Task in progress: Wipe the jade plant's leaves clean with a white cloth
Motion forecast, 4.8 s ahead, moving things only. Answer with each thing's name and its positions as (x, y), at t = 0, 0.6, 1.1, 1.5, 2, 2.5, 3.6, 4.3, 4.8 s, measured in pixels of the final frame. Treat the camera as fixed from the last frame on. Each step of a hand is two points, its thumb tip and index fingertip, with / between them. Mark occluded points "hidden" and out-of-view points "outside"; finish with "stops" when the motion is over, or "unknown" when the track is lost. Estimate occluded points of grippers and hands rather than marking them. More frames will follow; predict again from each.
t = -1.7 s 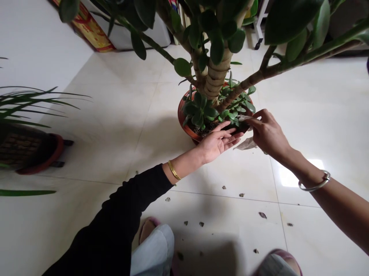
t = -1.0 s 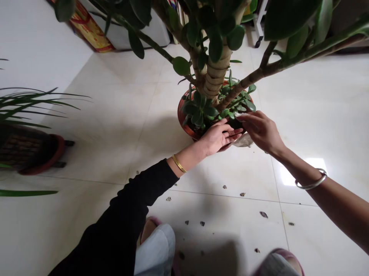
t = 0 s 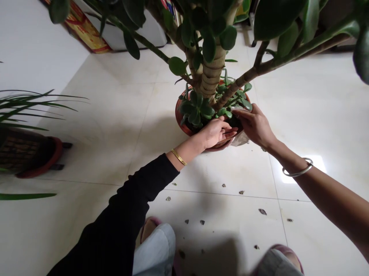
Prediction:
white cloth: (241, 136) (244, 134) (243, 138) (245, 143) (239, 141) (241, 141) (245, 141) (253, 141) (249, 147)
left hand: (231, 129)/(226, 119) (232, 129)/(226, 121) (232, 129)/(233, 121) (232, 128)/(234, 121) (230, 127)/(235, 122) (229, 128)/(234, 121) (228, 128)/(235, 121) (224, 140)/(230, 135) (219, 141)/(225, 138)
right hand: (240, 117)/(231, 112) (246, 117)/(237, 112) (245, 123)/(233, 119) (245, 122)/(234, 118) (239, 126)/(228, 121) (240, 125)/(230, 121) (246, 122)/(236, 118) (255, 125)/(245, 122) (254, 130)/(242, 129)

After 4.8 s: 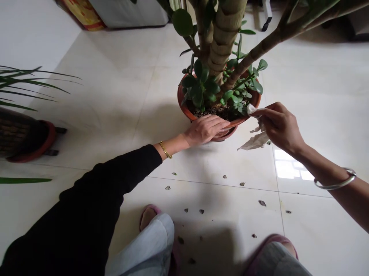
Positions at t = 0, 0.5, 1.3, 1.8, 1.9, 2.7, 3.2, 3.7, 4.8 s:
white cloth: (257, 136) (250, 140) (248, 141) (247, 142) (247, 142) (247, 143) (267, 146) hidden hidden
jade plant in terracotta-colored pot: (217, 67) (207, 60) (205, 54) (210, 43) (210, 41) (211, 26) outside stops
left hand: (224, 129)/(231, 126) (204, 120)/(214, 120) (207, 120)/(220, 117) (230, 110)/(234, 106) (230, 109)/(234, 106) (229, 110)/(233, 107) (239, 98)/(244, 95) unknown
right hand: (265, 118)/(250, 116) (257, 122)/(245, 120) (254, 124)/(243, 121) (252, 126)/(242, 124) (253, 126)/(243, 124) (254, 125)/(243, 124) (287, 122)/(272, 110) unknown

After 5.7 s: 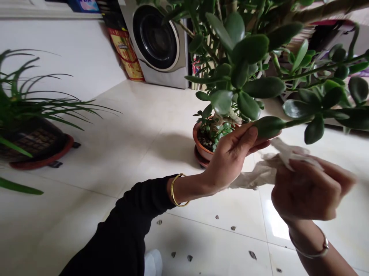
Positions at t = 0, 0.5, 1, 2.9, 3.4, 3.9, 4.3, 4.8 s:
white cloth: (270, 167) (269, 133) (243, 173) (247, 158) (258, 145) (260, 148) (259, 142) (261, 147)
left hand: (265, 125)/(273, 128) (268, 128)/(268, 136) (262, 122)/(283, 131) (237, 142)/(236, 144) (262, 121)/(262, 123) (292, 119)/(274, 119) (297, 123)/(269, 109) (295, 123)/(273, 110)
right hand: (269, 167)/(290, 158) (265, 154)/(269, 127) (258, 173)/(254, 160) (276, 153)/(261, 147) unknown

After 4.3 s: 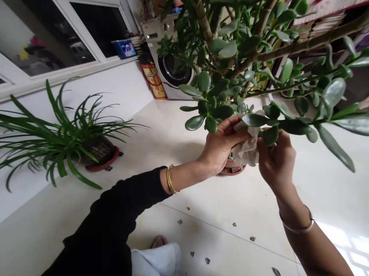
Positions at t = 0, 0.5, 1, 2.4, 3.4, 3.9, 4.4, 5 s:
white cloth: (248, 147) (248, 152) (248, 150) (249, 149) (246, 154) (286, 184) (331, 148) (337, 137)
left hand: (264, 132)/(249, 121) (265, 132)/(252, 122) (261, 126)/(246, 129) (257, 132)/(248, 120) (250, 147)/(234, 138) (288, 186)/(275, 180) (347, 140)/(323, 145) (329, 128)/(314, 143)
right hand: (258, 141)/(259, 136) (261, 141)/(259, 141) (261, 140)/(260, 137) (261, 138)/(262, 138) (259, 141)/(262, 135) (319, 163)/(325, 166) (344, 164)/outside (300, 178)/(298, 172)

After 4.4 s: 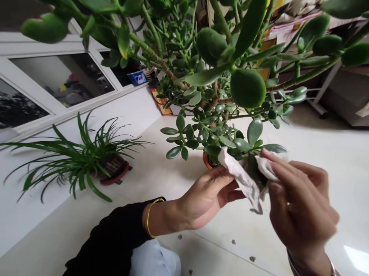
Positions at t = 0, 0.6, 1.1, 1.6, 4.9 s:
white cloth: (248, 176) (257, 167) (267, 176) (241, 176) (253, 159)
left hand: (245, 173)/(246, 173) (240, 164)/(240, 172) (239, 169)/(237, 176) (245, 170)/(236, 182) (258, 172)/(255, 165)
right hand: (269, 186)/(272, 163) (249, 195)/(231, 192) (300, 197)/(333, 192) (251, 183)/(254, 157) (259, 151)/(244, 134)

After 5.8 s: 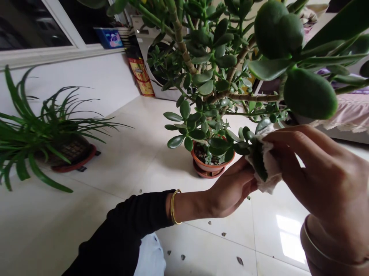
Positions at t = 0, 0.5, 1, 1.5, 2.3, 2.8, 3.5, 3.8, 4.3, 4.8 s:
white cloth: (269, 163) (267, 164) (289, 155) (286, 144) (271, 158) (280, 160) (234, 194) (225, 181) (219, 179) (220, 175)
left hand: (273, 170)/(264, 166) (274, 169)/(267, 165) (271, 172)/(260, 169) (268, 175)/(265, 168) (267, 174)/(262, 170) (271, 186)/(265, 177) (229, 186)/(232, 187) (215, 183)/(220, 185) (210, 179)/(215, 179) (213, 178)/(217, 178)
right hand: (277, 144)/(266, 144) (275, 143)/(262, 146) (321, 135)/(321, 130) (286, 125)/(289, 118) unknown

